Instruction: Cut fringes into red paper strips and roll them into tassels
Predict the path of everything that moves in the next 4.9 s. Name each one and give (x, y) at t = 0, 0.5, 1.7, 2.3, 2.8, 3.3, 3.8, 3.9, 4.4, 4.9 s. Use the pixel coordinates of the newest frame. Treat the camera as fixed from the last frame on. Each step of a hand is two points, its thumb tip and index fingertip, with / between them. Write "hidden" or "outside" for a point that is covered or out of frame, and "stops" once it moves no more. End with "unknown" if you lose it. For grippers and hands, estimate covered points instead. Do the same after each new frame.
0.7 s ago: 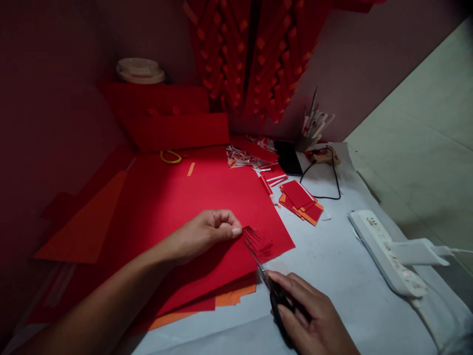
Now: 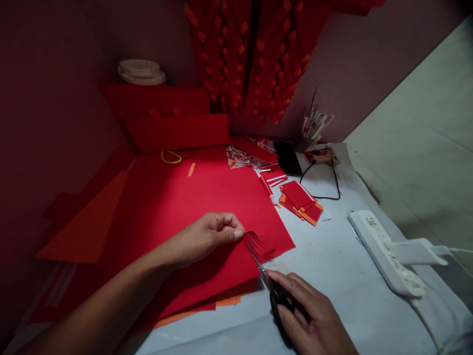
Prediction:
red paper sheet with fringed edge: (202, 273) (202, 277) (198, 272) (190, 255) (192, 257) (195, 259) (196, 260) (195, 260) (198, 264) (198, 265)
left hand: (247, 231)/(237, 240) (249, 233)/(239, 243) (246, 236)/(238, 241) (234, 215)/(226, 219) (238, 218)/(228, 222) (241, 221)/(231, 226) (242, 221)/(231, 226) (242, 222)/(231, 226) (245, 225)/(233, 231) (245, 226)/(234, 232)

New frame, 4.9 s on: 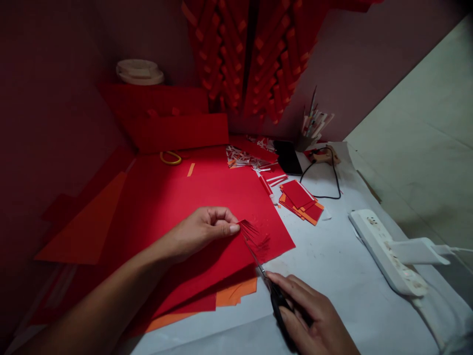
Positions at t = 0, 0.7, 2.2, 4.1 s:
red paper sheet with fringed edge: (197, 266) (200, 269) (202, 277) (185, 263)
left hand: (245, 226)/(233, 233) (247, 229)/(234, 238) (249, 232)/(239, 244) (234, 219)/(227, 221)

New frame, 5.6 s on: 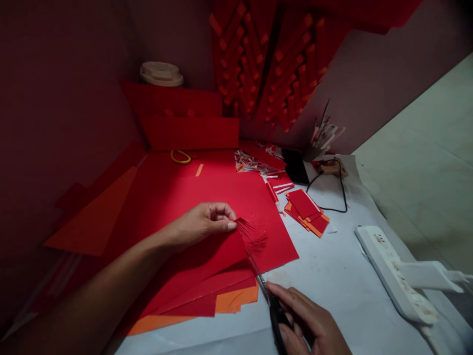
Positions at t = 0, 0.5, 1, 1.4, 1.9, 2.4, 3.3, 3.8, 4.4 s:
left hand: (241, 225)/(234, 226) (241, 226)/(233, 225) (241, 226)/(234, 225) (242, 226)/(234, 226) (241, 227)/(234, 226) (242, 227)/(234, 226) (241, 229)/(234, 228) (246, 234)/(238, 233) (247, 234)/(238, 234)

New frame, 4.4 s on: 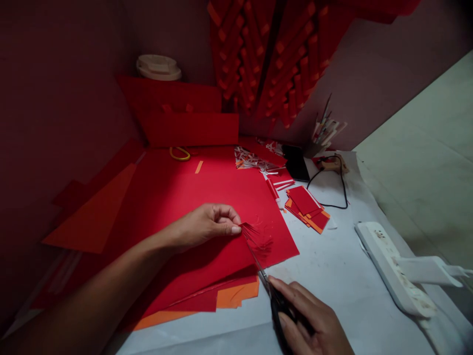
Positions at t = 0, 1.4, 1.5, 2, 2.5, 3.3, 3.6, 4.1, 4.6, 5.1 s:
red paper sheet with fringed edge: (196, 263) (200, 276) (200, 275) (201, 275) (203, 280) (203, 280) (193, 265) (190, 259) (195, 264) (196, 264)
left hand: (247, 231)/(238, 230) (252, 248)/(239, 247) (253, 247)/(240, 247) (253, 247)/(241, 247) (258, 253)/(245, 252) (254, 254)/(245, 254) (243, 233)/(237, 232) (239, 227)/(234, 226) (244, 233)/(238, 232) (244, 234)/(238, 233)

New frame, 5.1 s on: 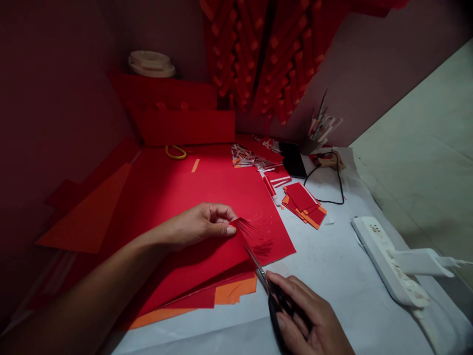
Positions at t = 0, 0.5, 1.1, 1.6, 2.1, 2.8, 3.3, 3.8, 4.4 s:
red paper sheet with fringed edge: (192, 262) (192, 263) (193, 265) (196, 270) (196, 270) (199, 275) (200, 274) (201, 278) (193, 267)
left hand: (241, 231)/(235, 230) (241, 231)/(235, 230) (243, 232)/(236, 232) (248, 238)/(238, 240) (247, 239)/(237, 239) (250, 245)/(241, 245) (249, 245)/(241, 245) (252, 251)/(242, 250) (244, 236)/(235, 235)

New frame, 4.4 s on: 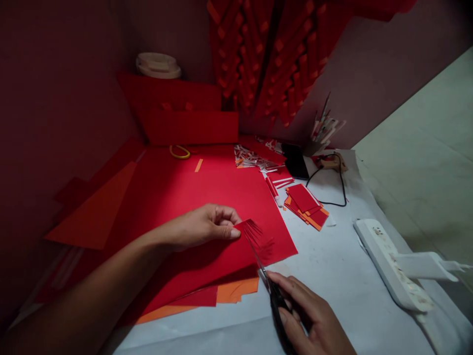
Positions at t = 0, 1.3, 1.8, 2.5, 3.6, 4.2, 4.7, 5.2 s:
left hand: (247, 235)/(238, 234) (244, 225)/(237, 225) (245, 227)/(238, 228) (246, 227)/(238, 228) (248, 232)/(241, 234) (250, 235)/(243, 236) (253, 238)/(248, 239) (254, 241)/(247, 242)

